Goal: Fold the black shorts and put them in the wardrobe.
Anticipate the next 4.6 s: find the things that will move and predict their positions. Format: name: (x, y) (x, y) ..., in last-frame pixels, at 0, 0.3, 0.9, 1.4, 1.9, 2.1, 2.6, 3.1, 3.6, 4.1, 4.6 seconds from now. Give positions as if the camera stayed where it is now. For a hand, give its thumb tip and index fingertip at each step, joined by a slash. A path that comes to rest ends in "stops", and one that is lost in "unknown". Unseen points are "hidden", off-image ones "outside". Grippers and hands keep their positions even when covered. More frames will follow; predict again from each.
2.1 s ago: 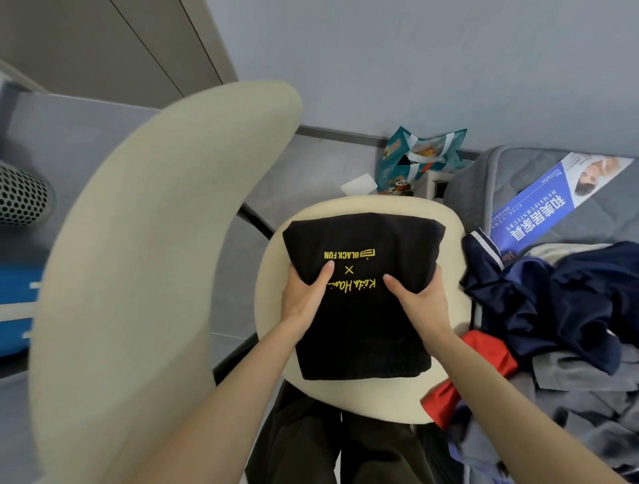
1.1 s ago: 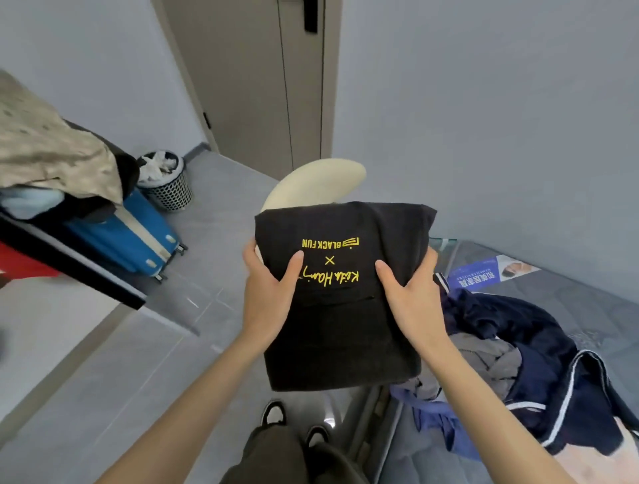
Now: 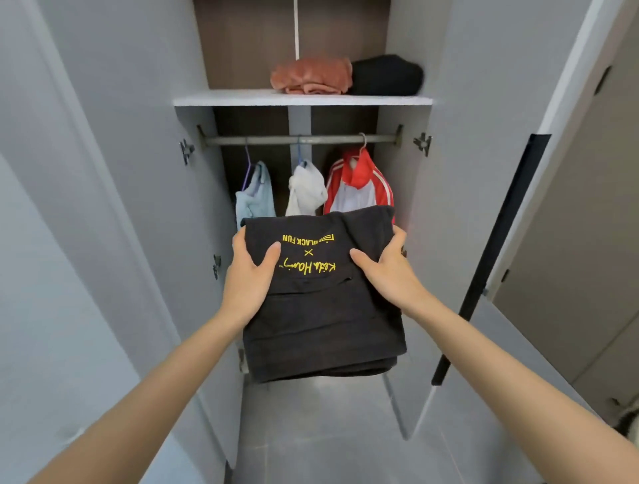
black shorts with yellow lettering: (321, 294) (311, 196) (333, 63) (367, 46) (383, 58) (382, 66) (377, 71) (383, 60) stops
left hand: (278, 240)/(251, 221) (262, 137)/(234, 122) (296, 9)/outside (331, 10)/outside (355, 34)/(335, 17) (359, 23)/(350, 2) (367, 49)/(365, 48) (362, 23)/(364, 13) (357, 55)/(363, 38) (423, 114)/(435, 95) (628, 255)/outside
right hand: (354, 246)/(386, 220) (338, 137)/(368, 113) (352, 11)/outside (372, 3)/outside (392, 28)/(407, 7) (384, 23)/(388, 12) (384, 45)/(384, 42) (383, 28)/(378, 22) (388, 67)/(382, 61) (465, 120)/(458, 112) outside

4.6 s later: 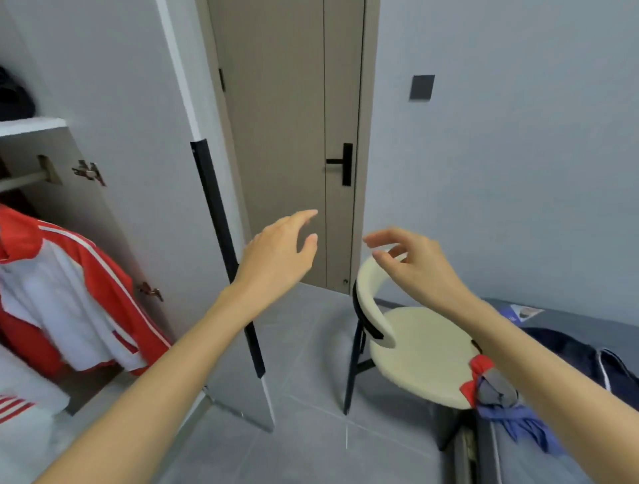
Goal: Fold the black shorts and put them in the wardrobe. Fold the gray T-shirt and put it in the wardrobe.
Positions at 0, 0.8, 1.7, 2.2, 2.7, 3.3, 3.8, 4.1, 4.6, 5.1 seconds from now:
gray printed T-shirt: (496, 389) (496, 389) (496, 389) (496, 389) (530, 390) (501, 351) (466, 356) (471, 365) (481, 380) (500, 355)
left hand: (313, 231)/(315, 204) (469, 296)/(472, 282) (469, 322)/(467, 315) (505, 366)/(502, 355) (552, 423)/(525, 394) (478, 337)/(485, 330) (417, 343)/(414, 329) (413, 330)/(410, 320) (453, 332)/(439, 327) (448, 321)/(453, 309)
right hand: (375, 248)/(362, 240) (528, 329)/(517, 320) (502, 336)/(493, 334) (530, 370)/(517, 367) (560, 393)/(548, 384) (542, 324)/(542, 318) (500, 311)/(499, 305) (511, 301)/(507, 299) (511, 318)/(507, 311) (553, 307)/(537, 300)

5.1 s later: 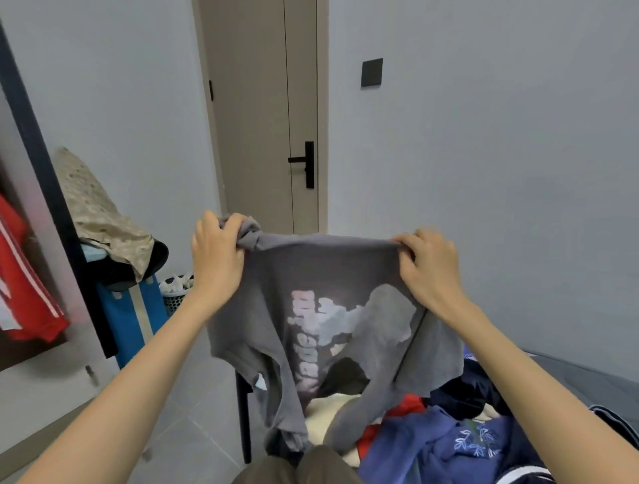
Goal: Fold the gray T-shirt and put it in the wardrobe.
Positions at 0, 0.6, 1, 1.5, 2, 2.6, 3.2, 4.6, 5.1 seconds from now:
gray printed T-shirt: (334, 329) (348, 334) (362, 393) (365, 386) (370, 413) (371, 419) (371, 417) (365, 414) (352, 407)
left hand: (230, 244)/(241, 229) (232, 173)/(240, 143) (284, 296)/(297, 284) (312, 304)/(322, 297) (304, 353)/(293, 338) (284, 347)/(284, 349) (272, 389)/(269, 385) (268, 436)/(261, 435) (239, 396)/(247, 403)
right hand: (405, 248)/(391, 244) (442, 196)/(425, 183) (414, 305)/(407, 301) (405, 311)/(391, 307) (370, 353)/(363, 346) (349, 395)/(339, 376) (327, 381)/(319, 376) (295, 411)/(295, 410) (269, 469)/(266, 423)

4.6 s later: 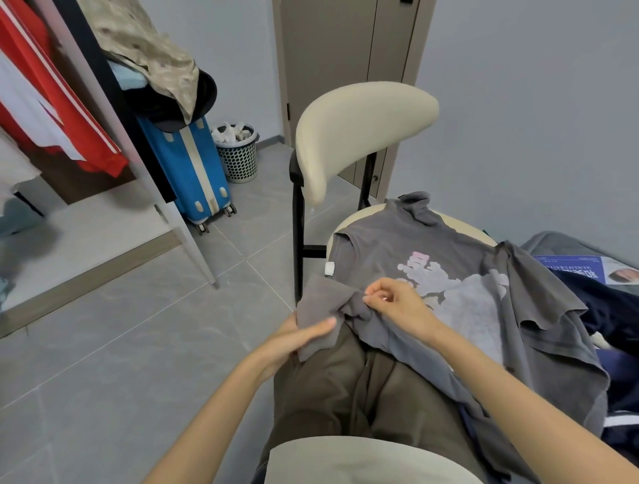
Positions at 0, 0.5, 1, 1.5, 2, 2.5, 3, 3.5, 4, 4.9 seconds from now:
gray printed T-shirt: (449, 319) (447, 318) (451, 327) (452, 328) (452, 330) (457, 319) (460, 322) (461, 328) (442, 315) (430, 281)
left hand: (334, 319)/(325, 313) (308, 279)/(316, 288) (289, 287)/(289, 296) (283, 306)/(297, 305) (300, 319)/(300, 304) (324, 294)/(309, 301) (297, 301)/(293, 314) (312, 299)/(307, 289) (382, 244)/(379, 235) (388, 211)/(393, 207)
right hand: (364, 299)/(365, 299) (339, 358)/(336, 311) (368, 343)/(358, 318) (349, 391)/(348, 362) (369, 325)/(376, 331) (383, 321)/(402, 328) (406, 332)/(402, 319) (403, 334)/(398, 330) (436, 259)/(434, 252) (433, 211)/(437, 203)

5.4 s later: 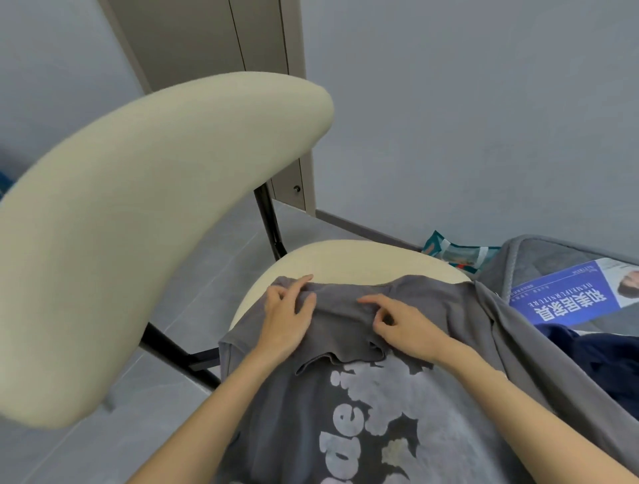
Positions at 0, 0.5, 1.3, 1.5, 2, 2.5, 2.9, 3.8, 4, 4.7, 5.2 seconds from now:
gray printed T-shirt: (399, 404) (410, 422) (402, 426) (403, 427) outside (394, 483) outside (383, 416) (361, 360) (448, 439) (434, 429)
left hand: (314, 294)/(317, 284) (300, 348)/(303, 306) (312, 302)/(298, 282) (288, 331)/(285, 300) (199, 482)/(181, 450) outside outside (229, 312)/(239, 291) (233, 272)/(231, 243) outside/(441, 430) (315, 395)/(299, 370)
right hand: (372, 320)/(357, 309) (405, 340)/(401, 341) (369, 308)/(370, 280) (369, 321)/(366, 299) (278, 410)/(271, 396) (244, 350)/(237, 326) (264, 332)/(249, 319) (360, 213)/(360, 175) (353, 167)/(350, 157) (480, 305)/(478, 293) (367, 297)/(352, 292)

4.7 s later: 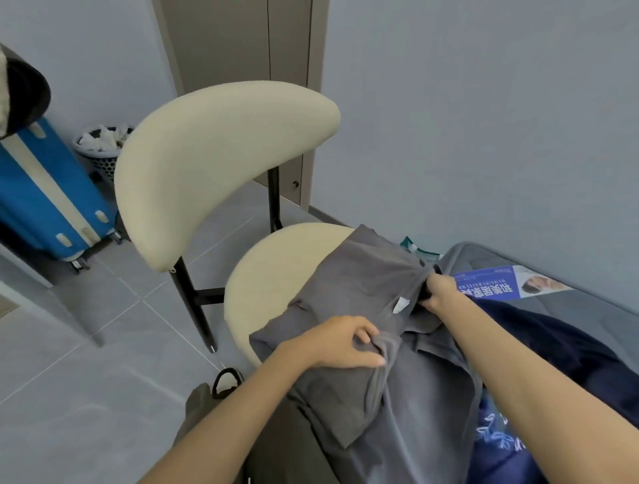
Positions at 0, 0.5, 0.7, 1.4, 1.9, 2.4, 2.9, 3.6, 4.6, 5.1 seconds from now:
gray printed T-shirt: (384, 359) (377, 351) (366, 348) (347, 345) (349, 321) (351, 330) (345, 336) (359, 337) (374, 340) (373, 334)
left hand: (384, 358)/(379, 336) (296, 321)/(285, 307) (274, 308)/(276, 308) (332, 285)/(322, 257) (322, 271)/(318, 252) (354, 295)/(350, 271) (418, 392)/(395, 348) (406, 430)/(433, 384) (436, 432)/(442, 365) (419, 426)/(450, 369)
right hand: (422, 276)/(424, 271) (344, 257)/(334, 255) (315, 277)/(314, 268) (360, 237)/(363, 230) (367, 224)/(371, 212) (396, 267)/(400, 266) (424, 288)/(435, 299) (459, 295)/(465, 303) (498, 323)/(497, 310) (534, 312)/(531, 308)

